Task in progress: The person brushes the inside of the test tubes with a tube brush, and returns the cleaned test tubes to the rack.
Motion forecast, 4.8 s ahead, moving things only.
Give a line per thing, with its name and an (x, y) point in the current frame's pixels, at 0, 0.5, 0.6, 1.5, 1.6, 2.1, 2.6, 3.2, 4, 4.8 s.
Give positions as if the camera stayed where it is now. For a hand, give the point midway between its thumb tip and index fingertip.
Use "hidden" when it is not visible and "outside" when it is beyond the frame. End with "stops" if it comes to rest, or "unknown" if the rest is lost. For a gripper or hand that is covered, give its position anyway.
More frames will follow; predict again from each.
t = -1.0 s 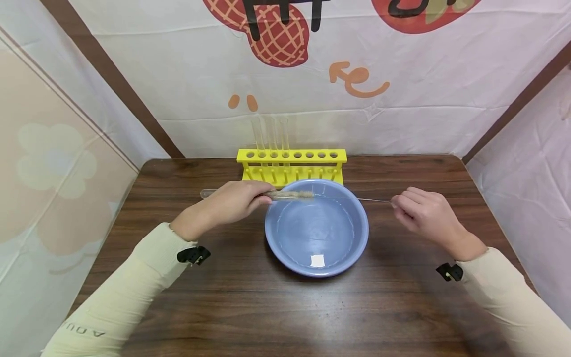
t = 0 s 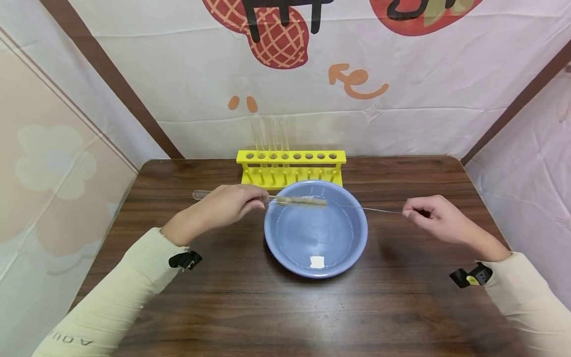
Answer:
wire-handled tube brush: (344, 205) (359, 209) (359, 212) stops
clear glass test tube: (239, 197) (221, 194) (221, 192) (215, 164) (215, 157) (219, 141) (230, 127) (239, 124) (247, 142) (247, 147)
left hand: (254, 203) (236, 193) (235, 191) (213, 146) (211, 139) (207, 114) (218, 103) (229, 111) (235, 129) (232, 137)

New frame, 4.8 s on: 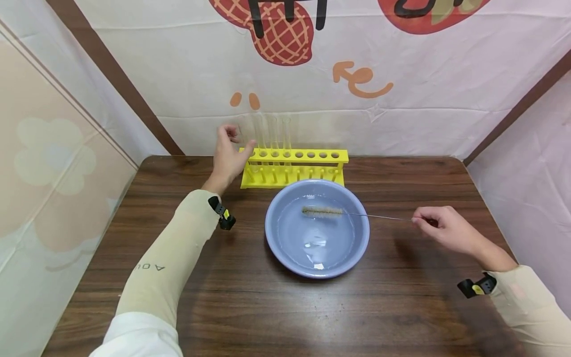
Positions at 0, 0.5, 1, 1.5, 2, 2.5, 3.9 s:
clear glass test tube: (262, 145) (262, 145) (262, 145) (261, 143) (260, 136) (258, 128) (249, 163)
left hand: (234, 134) (245, 143) (250, 141) (250, 136) (249, 133) (248, 126) (254, 160)

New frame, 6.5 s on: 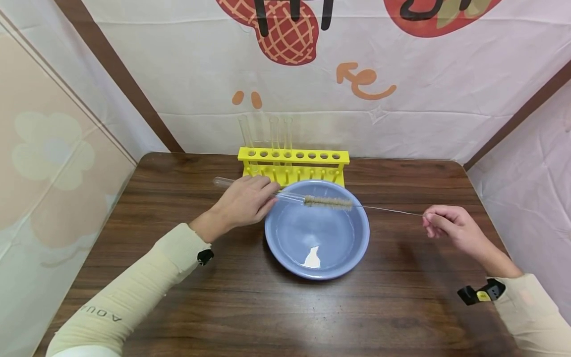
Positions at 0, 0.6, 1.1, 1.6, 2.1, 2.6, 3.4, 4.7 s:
wire-handled tube brush: (367, 207) (361, 203) (351, 198) (342, 196) (334, 196) (319, 196) (304, 193) (313, 196)
clear glass test tube: (260, 190) (263, 190) (266, 188) (270, 190) (274, 190) (281, 192) (293, 192) (293, 193)
left hand: (266, 195) (270, 194) (272, 192) (279, 194) (282, 194) (290, 195) (301, 197) (299, 199)
right hand: (415, 220) (409, 219) (397, 211) (388, 210) (379, 211) (363, 210) (353, 201) (362, 206)

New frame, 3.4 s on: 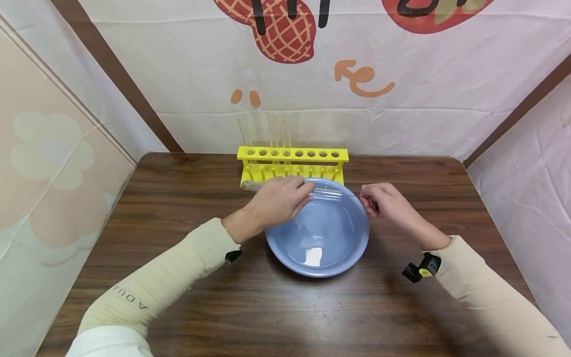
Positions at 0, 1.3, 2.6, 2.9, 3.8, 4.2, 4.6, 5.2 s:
wire-handled tube brush: (303, 191) (312, 195) (342, 197) (348, 196) (356, 199) (361, 200) stops
clear glass test tube: (292, 190) (292, 192) (277, 191) (273, 189) (267, 193) (265, 193) stops
left hand: (300, 195) (298, 197) (284, 195) (281, 195) (276, 198) (275, 197) stops
right hand: (352, 199) (361, 203) (392, 204) (398, 203) (408, 201) (414, 203) (413, 204) (411, 213)

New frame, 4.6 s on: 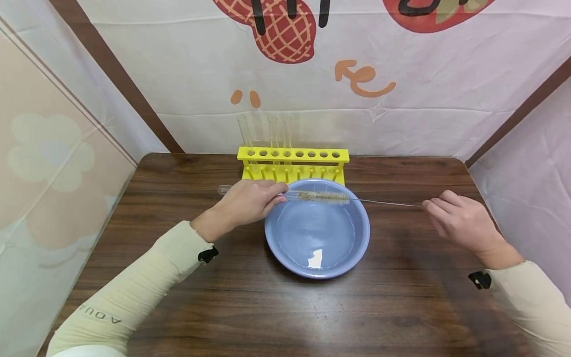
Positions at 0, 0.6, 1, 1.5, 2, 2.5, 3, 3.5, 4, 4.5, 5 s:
wire-handled tube brush: (363, 200) (361, 202) (362, 206) (359, 198) (357, 194) (346, 194) (331, 193) (308, 194) (295, 192) stops
clear glass test tube: (265, 192) (262, 191) (261, 190) (259, 187) (259, 186) (265, 187) (268, 188) (279, 190) (283, 192) stops
left hand: (275, 196) (272, 196) (272, 196) (268, 193) (268, 191) (272, 194) (274, 193) (285, 195) (290, 195) stops
right hand: (414, 205) (412, 213) (413, 221) (408, 208) (407, 201) (394, 200) (380, 202) (358, 202) (347, 197) (348, 203) (347, 206)

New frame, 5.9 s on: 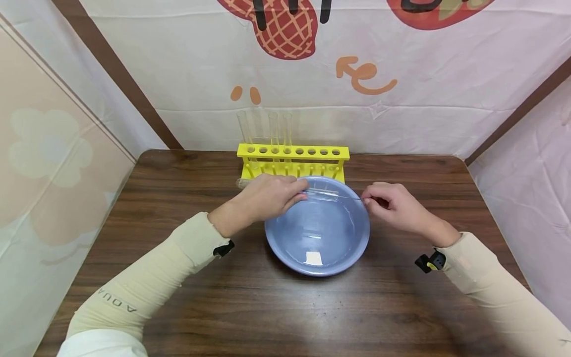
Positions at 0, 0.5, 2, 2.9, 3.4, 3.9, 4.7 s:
wire-handled tube brush: (302, 191) (319, 192) (346, 193) (355, 193) (360, 196) (364, 196) (367, 198)
clear glass test tube: (287, 189) (278, 189) (267, 188) (262, 189) stops
left hand: (292, 196) (283, 196) (274, 195) stops
right hand: (352, 204) (370, 201) (398, 200) (406, 196) (412, 199) (418, 197) (424, 198)

